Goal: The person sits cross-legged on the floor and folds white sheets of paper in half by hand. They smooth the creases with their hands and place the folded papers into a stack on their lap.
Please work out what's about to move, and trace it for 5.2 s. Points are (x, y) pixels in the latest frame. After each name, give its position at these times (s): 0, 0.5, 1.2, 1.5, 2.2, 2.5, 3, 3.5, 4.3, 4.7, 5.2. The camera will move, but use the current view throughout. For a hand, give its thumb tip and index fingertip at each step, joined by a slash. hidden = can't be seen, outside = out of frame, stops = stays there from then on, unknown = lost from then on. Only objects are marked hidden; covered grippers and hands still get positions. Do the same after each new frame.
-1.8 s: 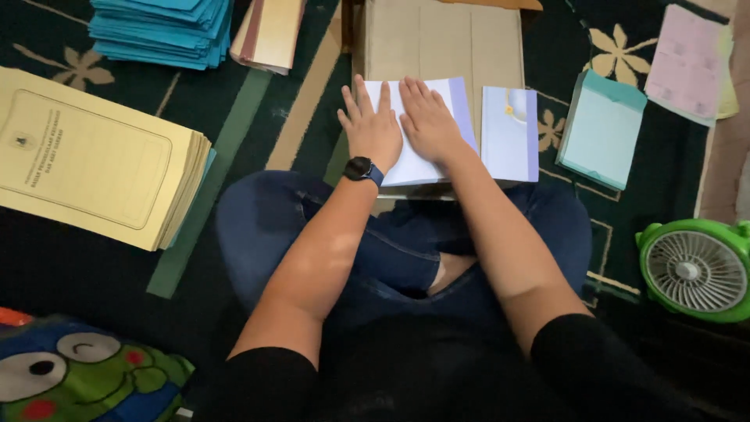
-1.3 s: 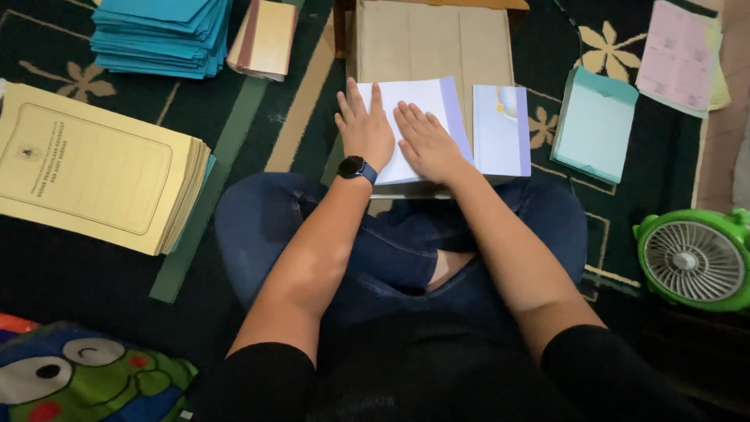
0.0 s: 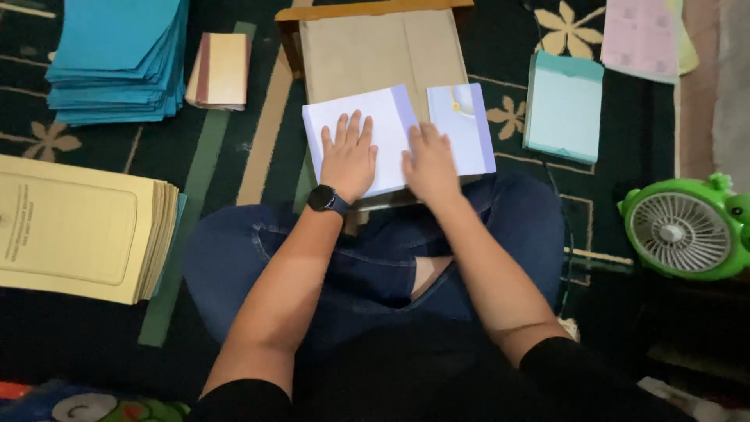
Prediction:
white paper with purple edges: (462, 129) (456, 125) (371, 140) (367, 141) (370, 142) (367, 144) (364, 141) (361, 140) (366, 143) hidden hidden
white paper with purple edges: hidden hidden (460, 130) (460, 130) (460, 130) (460, 130) (460, 130) (460, 130) (449, 121) (386, 138) (369, 146)
left hand: (373, 145)/(369, 120) (371, 143)/(370, 121) (341, 134)/(335, 148) (335, 136)/(321, 145) (332, 132)/(318, 108) (328, 133)/(315, 110) (331, 128)/(317, 104) (383, 157)/(376, 129) (383, 155)/(372, 128) (357, 127)/(352, 142) (324, 132)/(319, 132)
right hand: (403, 152)/(411, 126) (438, 169)/(484, 128) (355, 194)/(357, 156) (366, 169)/(365, 148) (359, 166)/(355, 134) (348, 133)/(351, 102) (400, 164)/(407, 135) (402, 164)/(408, 134) (456, 152)/(478, 111) (378, 183)/(362, 159) (368, 178)/(361, 158)

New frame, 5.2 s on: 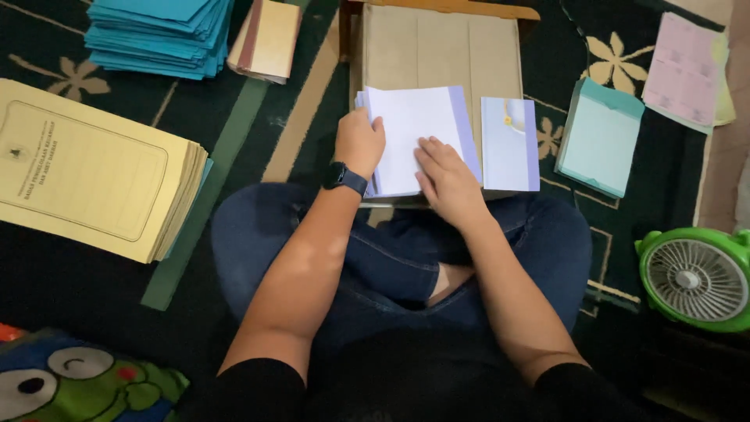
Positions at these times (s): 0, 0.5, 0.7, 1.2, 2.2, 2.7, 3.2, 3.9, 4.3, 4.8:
white paper with purple edges: (510, 144) (510, 144) (510, 144) (510, 144) (513, 143) (510, 134) (430, 138) (419, 139) stops
left hand: (377, 117)/(371, 117) (383, 126)/(371, 96) (389, 130)/(371, 97) (423, 159)/(416, 129) (422, 160)/(420, 131) (420, 158)/(419, 128) (393, 135)/(380, 137) (377, 140)/(376, 107) stops
right hand: (418, 172)/(415, 151) (401, 147)/(396, 116) (392, 129)/(392, 96) (432, 185)/(434, 154) (496, 169)/(500, 160) (513, 164)/(546, 139) (385, 191)/(395, 165) (402, 142)/(401, 112) (408, 165)/(409, 134) (406, 152)/(411, 120)

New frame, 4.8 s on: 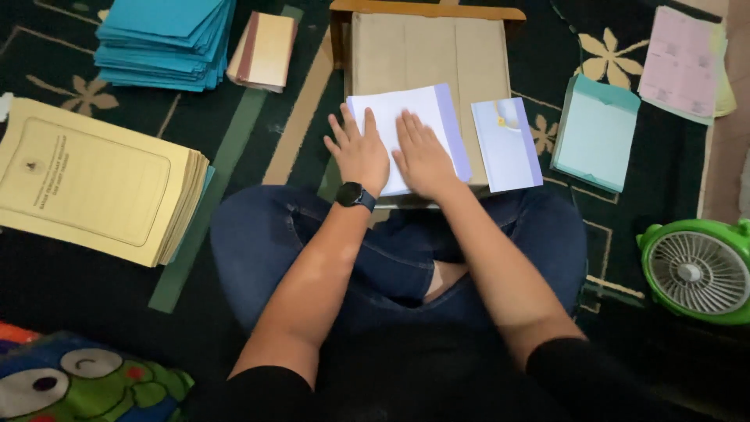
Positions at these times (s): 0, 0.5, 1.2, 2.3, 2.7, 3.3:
white paper with purple edges: (506, 144) (504, 137) (505, 127) (404, 138) stops
left hand: (366, 141)/(366, 110) (412, 145)/(404, 115) (407, 141)/(406, 120) (372, 137)/(376, 110) (377, 133)/(371, 109) (383, 135)/(385, 110)
right hand: (394, 151)/(398, 120) (486, 147)/(483, 134) (512, 154)/(523, 137) (387, 134)/(387, 104) (399, 172)/(396, 140) (428, 137)/(422, 112)

